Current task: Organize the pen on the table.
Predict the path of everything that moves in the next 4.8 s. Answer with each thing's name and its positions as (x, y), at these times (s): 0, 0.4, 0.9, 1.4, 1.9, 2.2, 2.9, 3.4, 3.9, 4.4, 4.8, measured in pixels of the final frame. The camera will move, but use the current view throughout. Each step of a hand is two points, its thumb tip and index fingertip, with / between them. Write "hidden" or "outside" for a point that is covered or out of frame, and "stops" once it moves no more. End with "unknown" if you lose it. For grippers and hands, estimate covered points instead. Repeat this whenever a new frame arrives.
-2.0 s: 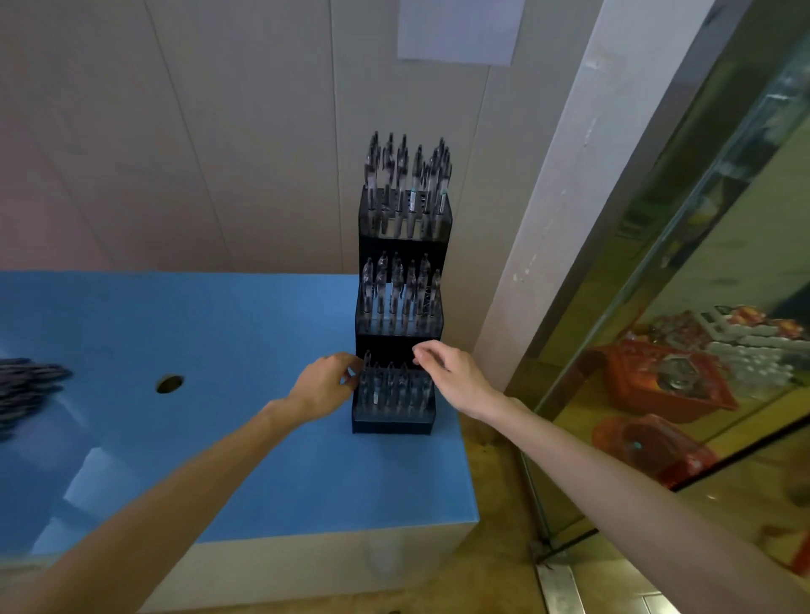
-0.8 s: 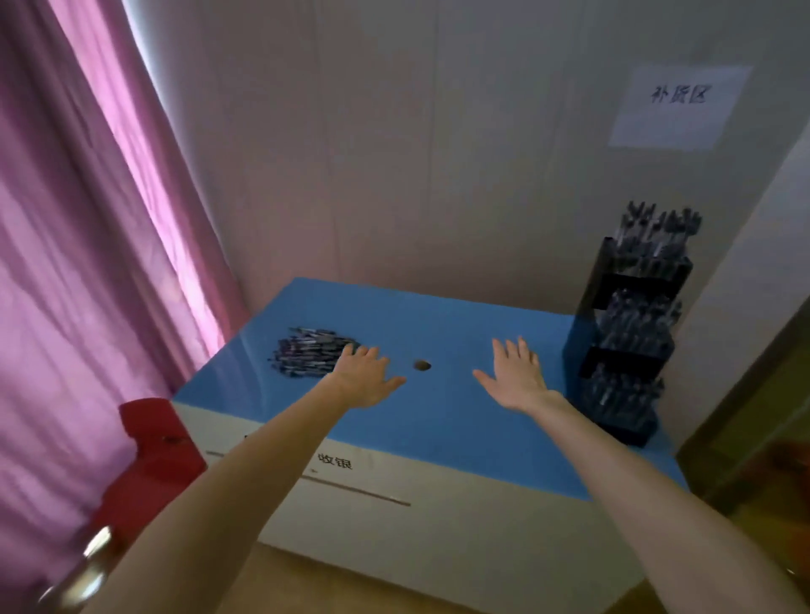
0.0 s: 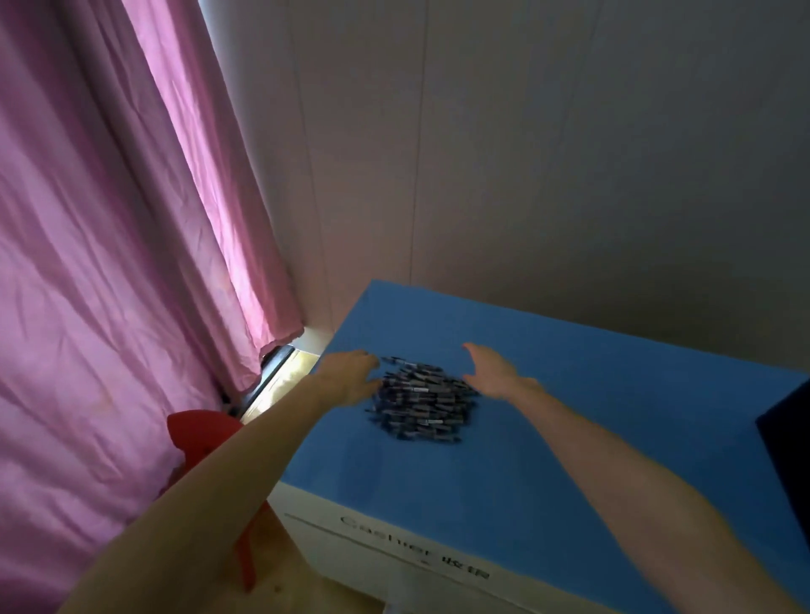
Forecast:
bunch of black pens: hidden hidden hidden (436, 370) (435, 366) (449, 358) (453, 358) (454, 356) (461, 349) (468, 350) (483, 351)
bunch of black pens: hidden hidden hidden hidden hidden hidden (422, 377) (423, 369) (433, 364) (436, 358) (443, 348)
left hand: (379, 379)/(374, 360) (390, 357)/(388, 352) (405, 357)/(407, 357) (414, 367)/(416, 354) (406, 361)/(405, 360) (416, 361)/(413, 361) (413, 374)/(415, 372) (409, 361)/(416, 360) (414, 354)/(421, 352) (421, 354)/(428, 350) (418, 336)/(428, 338)
right hand: (465, 376)/(465, 345) (451, 370)/(442, 345) (463, 377)/(456, 365) (453, 381)/(447, 360) (449, 380)/(443, 362) (460, 369)/(458, 354) (462, 369)/(463, 356) (462, 369)/(462, 356) (468, 363)/(471, 360) (472, 364)/(480, 363) (482, 368)/(495, 368)

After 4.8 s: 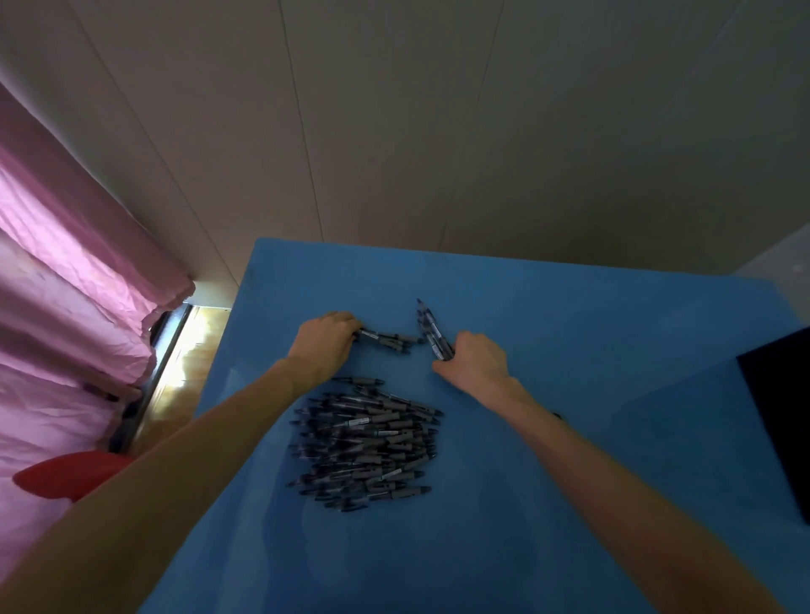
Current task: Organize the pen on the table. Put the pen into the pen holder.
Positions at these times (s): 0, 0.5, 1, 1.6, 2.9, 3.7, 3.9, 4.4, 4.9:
bunch of black pens: (438, 339) (439, 354) (439, 349) (455, 350) (651, 438) outside outside outside outside
bunch of black pens: (382, 339) (378, 342) (377, 339) (397, 326) (511, 385) outside outside outside outside
left hand: (344, 332)/(358, 328) (348, 342)/(357, 314) (366, 333)/(333, 322) (415, 324)/(380, 307) (536, 354)/(545, 397) outside outside outside outside
right hand: (440, 363)/(458, 363) (415, 326)/(422, 293) (423, 339)/(449, 325) (440, 338)/(463, 343) (643, 398)/(639, 431) outside outside outside outside

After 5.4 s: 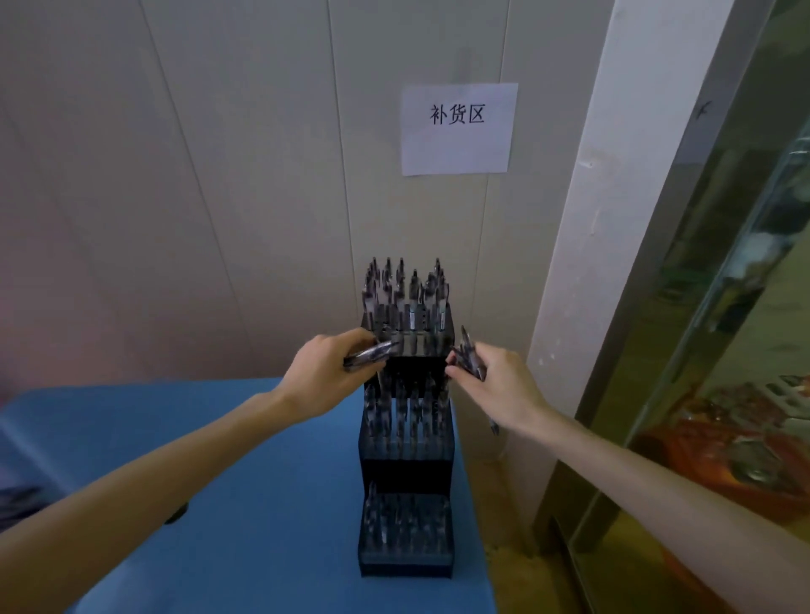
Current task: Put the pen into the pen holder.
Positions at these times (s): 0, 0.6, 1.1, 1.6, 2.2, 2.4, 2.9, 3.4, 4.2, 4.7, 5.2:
bunch of black pens: (471, 362) (463, 378) (483, 330) (454, 321) (447, 322) (436, 330) (414, 352) (411, 351) (412, 359) (425, 333) (436, 331)
bunch of black pens: (370, 354) (382, 381) (327, 319) (332, 326) (338, 328) (335, 325) (342, 352) (358, 368) (361, 367) (368, 377) (356, 322)
left hand: (379, 360)/(373, 350) (375, 390)/(373, 393) (340, 313)/(346, 333) (349, 317)/(345, 340) (356, 327)/(336, 348) (354, 331)/(352, 335) (364, 370)/(353, 372) (365, 383)/(343, 391) (364, 385)/(358, 388) (361, 391)/(365, 394) (353, 329)/(358, 326)
right hand: (448, 366)/(458, 374) (437, 380)/(456, 395) (463, 303)/(453, 326) (423, 298)/(417, 310) (447, 295)/(435, 308) (420, 318)/(416, 329) (397, 363)/(401, 360) (400, 354)/(412, 370) (401, 364)/(431, 381) (409, 330)/(421, 350) (428, 304)/(427, 303)

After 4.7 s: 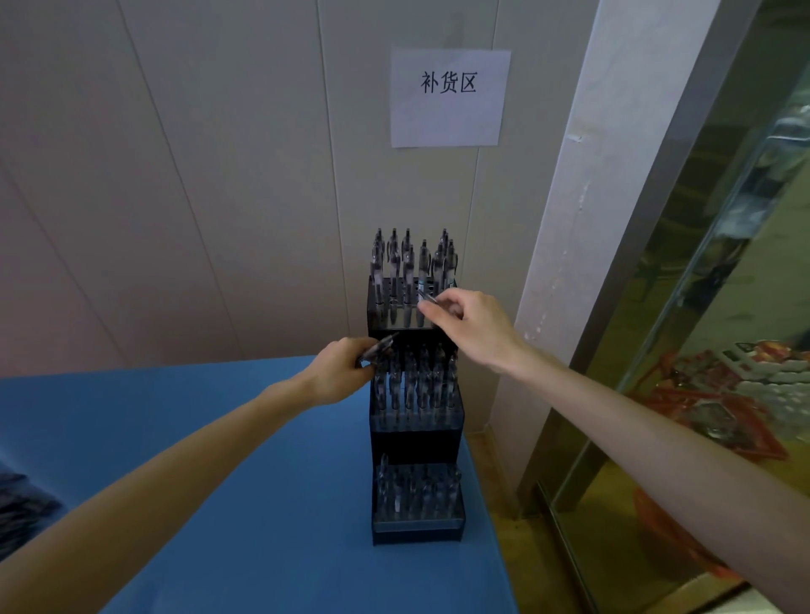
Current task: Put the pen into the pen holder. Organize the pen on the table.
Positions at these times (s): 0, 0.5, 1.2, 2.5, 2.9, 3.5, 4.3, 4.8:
bunch of black pens: (437, 304) (449, 300) (420, 332) (414, 350) (414, 351) (414, 354) hidden hidden
bunch of black pens: (376, 351) (367, 294) (373, 330) (378, 343) (379, 344) (383, 351) hidden hidden
left hand: (369, 364)/(373, 368) (365, 300)/(370, 297) (372, 333)/(376, 321) (371, 337)/(359, 350) (374, 338)/(363, 351) (386, 331)/(368, 362) (395, 354)/(361, 370) (288, 467)/(255, 399)
right hand: (421, 300)/(432, 320) (442, 273)/(438, 273) (414, 325)/(415, 315) (409, 338)/(408, 345) (409, 338)/(409, 345) (408, 338)/(408, 347) (418, 378)/(432, 331) (377, 456)/(403, 382)

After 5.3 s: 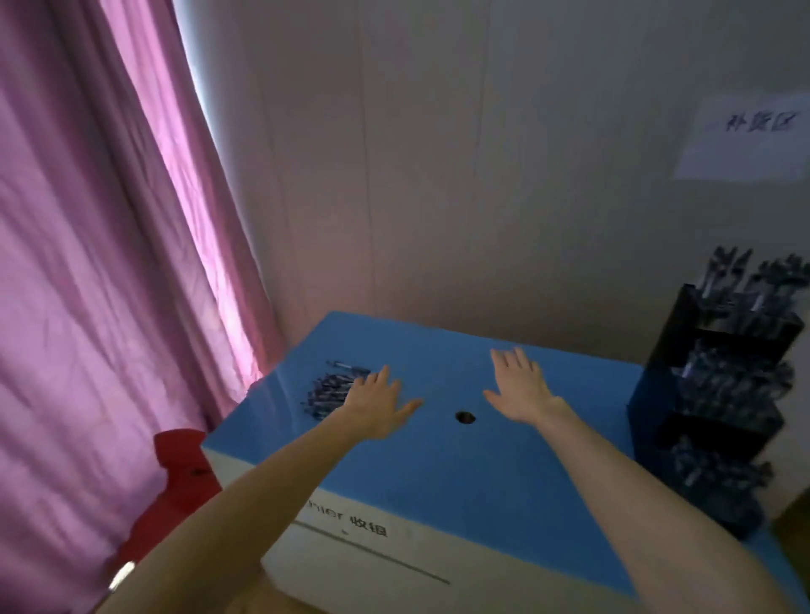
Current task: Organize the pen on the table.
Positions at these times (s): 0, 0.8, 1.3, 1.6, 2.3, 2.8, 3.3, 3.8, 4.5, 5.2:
bunch of black pens: hidden hidden (374, 384) (384, 384) (378, 374) (368, 362) (362, 361) (382, 369) (384, 370) (394, 371)
bunch of black pens: hidden hidden hidden hidden hidden (350, 377) (349, 376) (355, 378) (360, 375) (369, 377)
left hand: (418, 401)/(397, 380) (321, 369)/(319, 366) (334, 368)/(338, 370) (334, 371)/(338, 373) (342, 376)/(347, 370) (342, 377)/(346, 369) (339, 379)/(348, 368) (341, 377)/(351, 369) (353, 372)/(366, 364) (359, 370)/(368, 368)
right hand: (485, 388)/(497, 346) (382, 389)/(389, 381) (383, 395)/(382, 389) (395, 390)/(393, 382) (387, 379)/(384, 370) (376, 365)/(373, 349) (364, 365)/(365, 358) (381, 370)/(393, 368) (381, 372)/(395, 369) (391, 373)/(403, 374)

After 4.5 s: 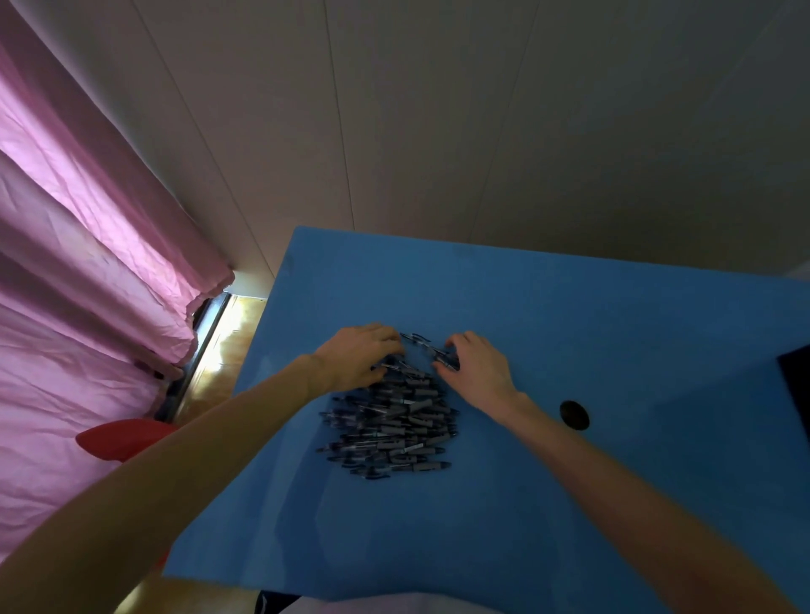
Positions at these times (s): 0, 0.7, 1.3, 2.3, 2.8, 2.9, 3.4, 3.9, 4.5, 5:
bunch of black pens: (434, 351) (451, 350) (459, 351) (479, 368) (490, 380) (492, 383) (488, 377) (483, 372) (492, 386) (492, 387)
bunch of black pens: (399, 367) (410, 362) (407, 348) (418, 342) (420, 344) (421, 344) (415, 342) (416, 346) stops
left hand: (386, 366)/(402, 345) (392, 356)/(403, 344) (396, 357)/(393, 336) (412, 344)/(415, 332) (418, 349)/(421, 318) (419, 350)/(425, 325) (400, 344)/(432, 341) (422, 328)/(395, 294) (431, 336)/(414, 310) (436, 341)/(395, 311)
right hand: (433, 358)/(448, 343) (449, 357)/(463, 351) (452, 354)/(468, 348) (459, 364)/(498, 374) (503, 367)/(523, 379) (510, 387)/(533, 393) (487, 389)/(506, 380) (462, 363)/(487, 319) (464, 355)/(469, 335) (474, 368)/(503, 365)

